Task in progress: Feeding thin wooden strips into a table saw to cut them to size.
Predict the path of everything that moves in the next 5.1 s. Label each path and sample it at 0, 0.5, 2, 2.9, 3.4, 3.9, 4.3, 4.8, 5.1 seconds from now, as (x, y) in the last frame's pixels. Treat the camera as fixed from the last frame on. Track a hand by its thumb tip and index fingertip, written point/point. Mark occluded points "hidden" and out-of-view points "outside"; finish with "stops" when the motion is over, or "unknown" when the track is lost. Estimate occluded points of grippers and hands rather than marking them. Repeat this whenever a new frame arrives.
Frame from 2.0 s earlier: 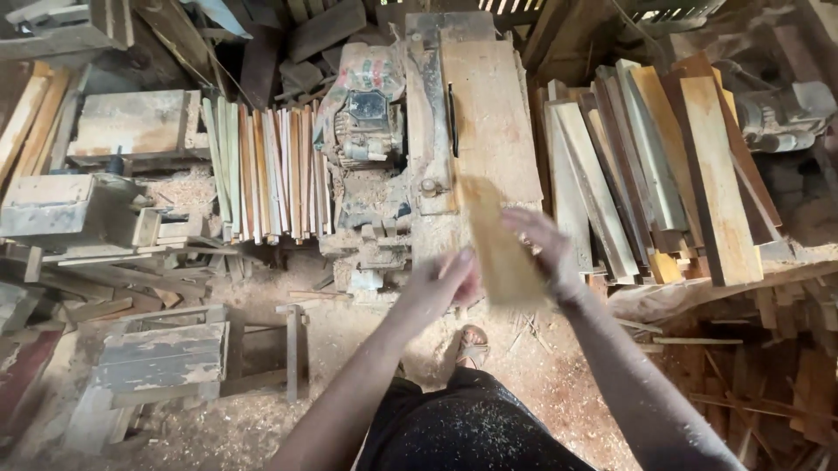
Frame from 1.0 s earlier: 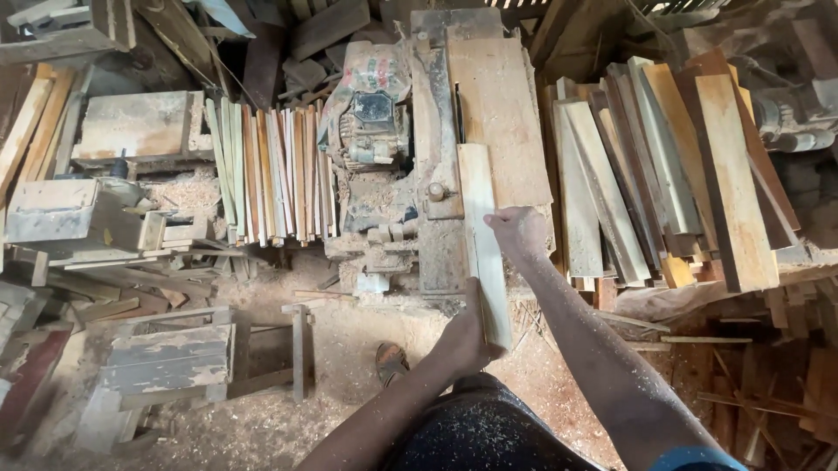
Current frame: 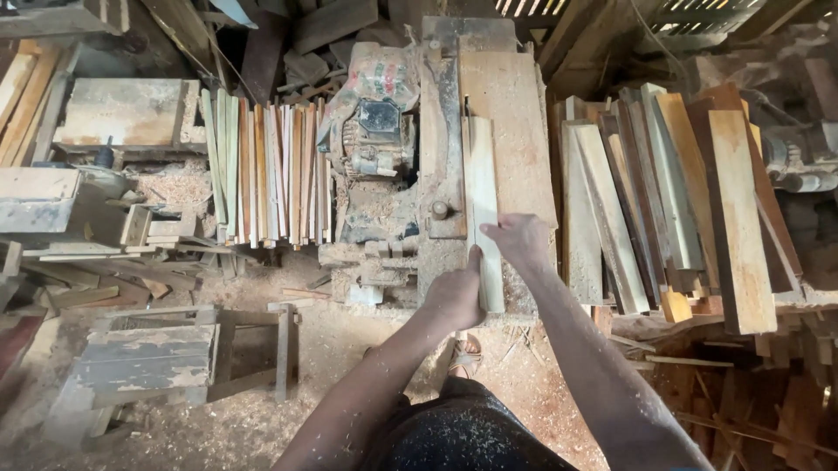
pale wooden board: (483, 213) (482, 175) (494, 288) (482, 269) (482, 248) (480, 219) (478, 198) (476, 171) (475, 160)
left hand: (482, 316)/(476, 250) (479, 269)/(472, 211) (505, 344)/(499, 341) (484, 388)/(481, 318) (478, 360)/(479, 297) (481, 326)/(476, 264) (482, 304)/(475, 241) (472, 262)/(471, 213) (472, 237)/(471, 202)
right hand: (488, 232)/(495, 226) (481, 195)/(490, 188) (499, 290)/(503, 291) (481, 234)/(484, 230) (480, 216)/(484, 213) (483, 241)/(489, 244) (481, 220)/(484, 219) (477, 190)/(480, 187) (479, 182)/(478, 176)

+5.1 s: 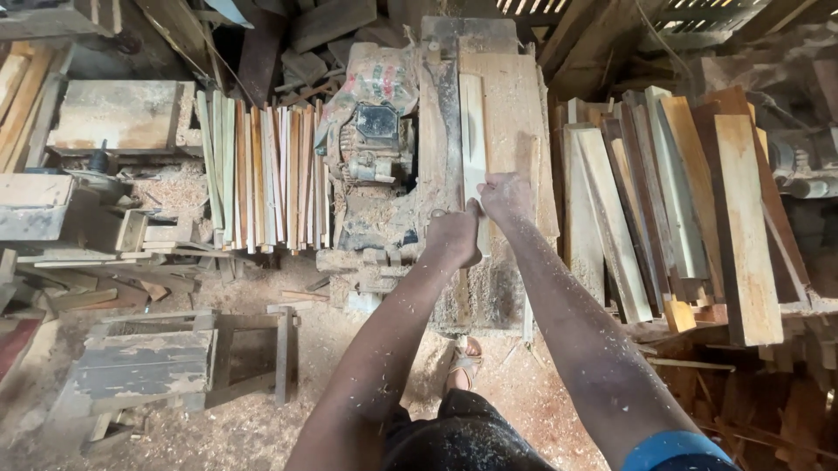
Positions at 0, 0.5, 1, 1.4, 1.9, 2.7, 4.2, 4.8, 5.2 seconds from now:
pale wooden board: (474, 165) (481, 259) (510, 291) (525, 219) (482, 289) (481, 268) (478, 200) (506, 293) (541, 248)
left hand: (471, 244)/(470, 208) (489, 316)/(478, 320) (488, 285)/(489, 337) (503, 315)/(496, 303) (480, 349)/(473, 352) (491, 406)/(484, 316) (480, 309)/(473, 249) (493, 373)/(489, 382) (520, 317)/(511, 307)
right hand: (478, 186)/(477, 180) (482, 287)/(495, 297) (508, 274)/(494, 271) (516, 193)/(527, 210) (477, 263)/(483, 270) (475, 239)/(479, 234) (480, 228)/(489, 229) (501, 317)/(515, 296) (537, 263)/(544, 253)

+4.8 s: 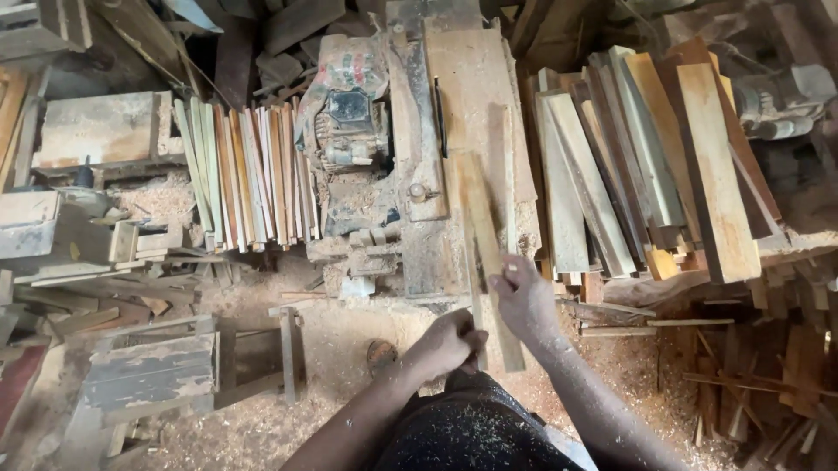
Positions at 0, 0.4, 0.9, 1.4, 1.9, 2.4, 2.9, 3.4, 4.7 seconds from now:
pale wooden board: (487, 255) (521, 213) (471, 257) (459, 251) (457, 229) (455, 206) (450, 181) (446, 153) (479, 189)
left hand: (479, 330)/(477, 340) (504, 278)/(495, 269) (485, 321)/(480, 313) (489, 368)/(450, 292) (465, 345)/(460, 280) (469, 315)/(460, 257) (463, 279)/(452, 223) (456, 245)/(447, 195) (477, 301)/(476, 300)
right hand: (486, 281)/(498, 259) (519, 227)/(525, 218) (476, 269)/(478, 275) (455, 210)/(469, 227) (450, 195)/(452, 191) (461, 225)/(463, 221) (449, 200)/(451, 195) (450, 181)/(450, 178) (479, 180)/(483, 190)

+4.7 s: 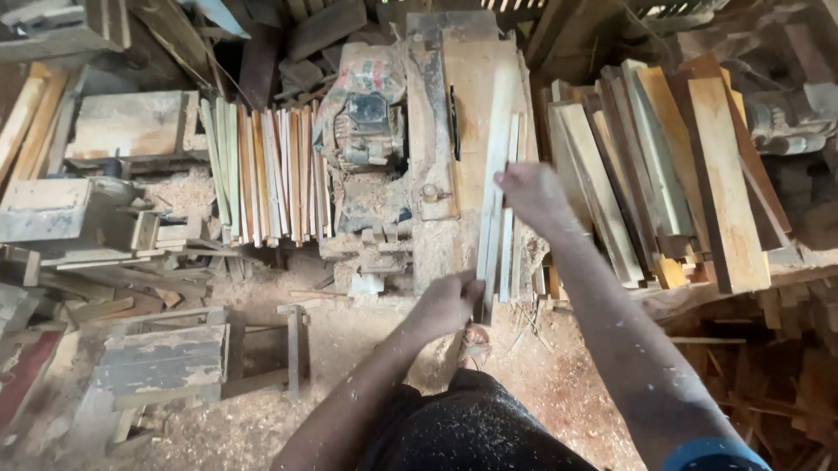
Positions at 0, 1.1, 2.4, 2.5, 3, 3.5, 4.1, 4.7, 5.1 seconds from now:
pale wooden board: (495, 190) (470, 228) (464, 180) (469, 209) (497, 246) hidden hidden hidden hidden
bundle of pale wooden strips: hidden hidden hidden hidden hidden (508, 206) (367, 159) (277, 157) (281, 162)
left hand: (488, 296)/(487, 297) (474, 337)/(471, 271) (480, 275)/(468, 245) (492, 307)/(472, 278) (488, 331)/(490, 330) (522, 290)/(510, 288) (398, 268)/(385, 257) (279, 209)/(276, 211) (287, 214)/(278, 216)
right hand: (495, 182)/(498, 192) (467, 210)/(470, 208) (484, 210)/(488, 211) (483, 243)/(493, 248) (510, 244)/(525, 242) (507, 259)/(512, 265) (379, 244)/(388, 244) (297, 198)/(303, 202) (303, 210)/(317, 203)

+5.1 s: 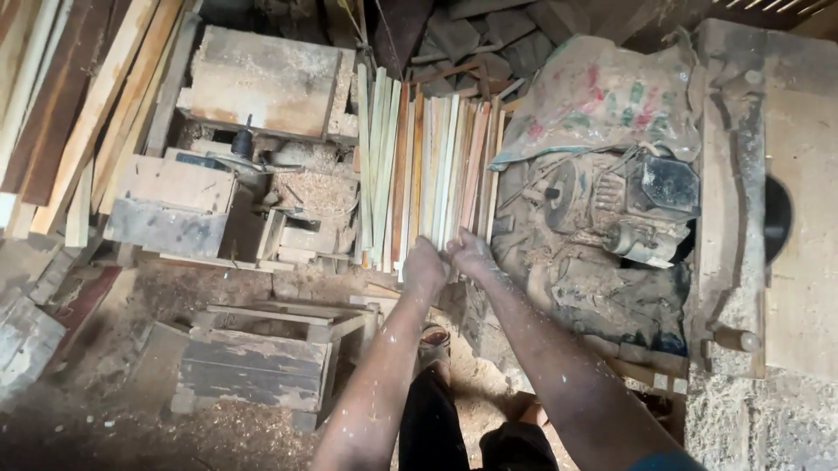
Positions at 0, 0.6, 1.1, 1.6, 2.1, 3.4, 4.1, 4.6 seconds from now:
brown wooden board: hidden hidden hidden hidden outside (738, 405) outside (767, 425)
left hand: (447, 260)/(432, 255) (631, 404)/(627, 366) outside outside outside outside outside outside
right hand: (448, 242)/(459, 231) (626, 387)/(617, 353) outside outside outside (702, 332)/(703, 321) outside (730, 384)/(731, 371)

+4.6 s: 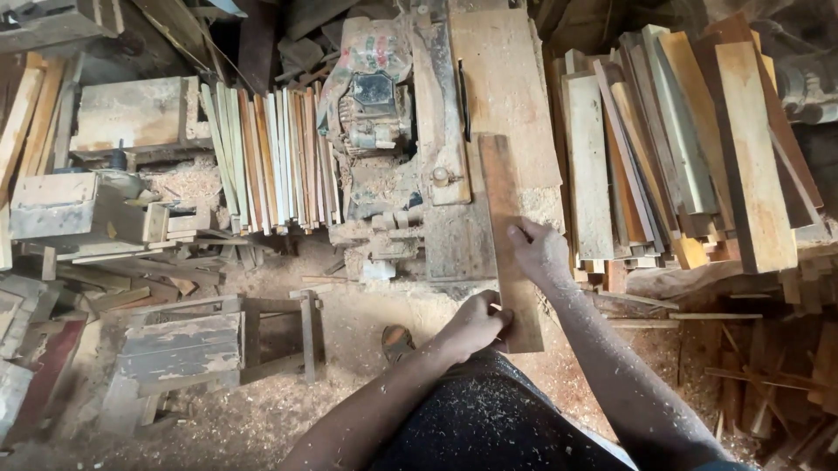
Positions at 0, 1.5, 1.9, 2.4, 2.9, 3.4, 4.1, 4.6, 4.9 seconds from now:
brown wooden board: (509, 242) (486, 233) (487, 238) (489, 238) (490, 239) (500, 239) (505, 242) (494, 248) (490, 247)
left hand: (511, 311)/(507, 308) (510, 355)/(482, 275) (505, 354)/(482, 278) (511, 358)/(486, 280) (520, 363)/(480, 276) (524, 329)/(505, 305) (527, 349)/(509, 300) (506, 351)/(503, 342) (491, 341)/(493, 332)
right hand: (502, 230)/(510, 224) (477, 223)/(478, 219) (481, 222)/(482, 218) (486, 225)/(490, 219) (462, 236)/(482, 230) (486, 226)/(490, 226) (493, 223)/(497, 229) (491, 232)/(494, 234) (490, 226)/(491, 235)

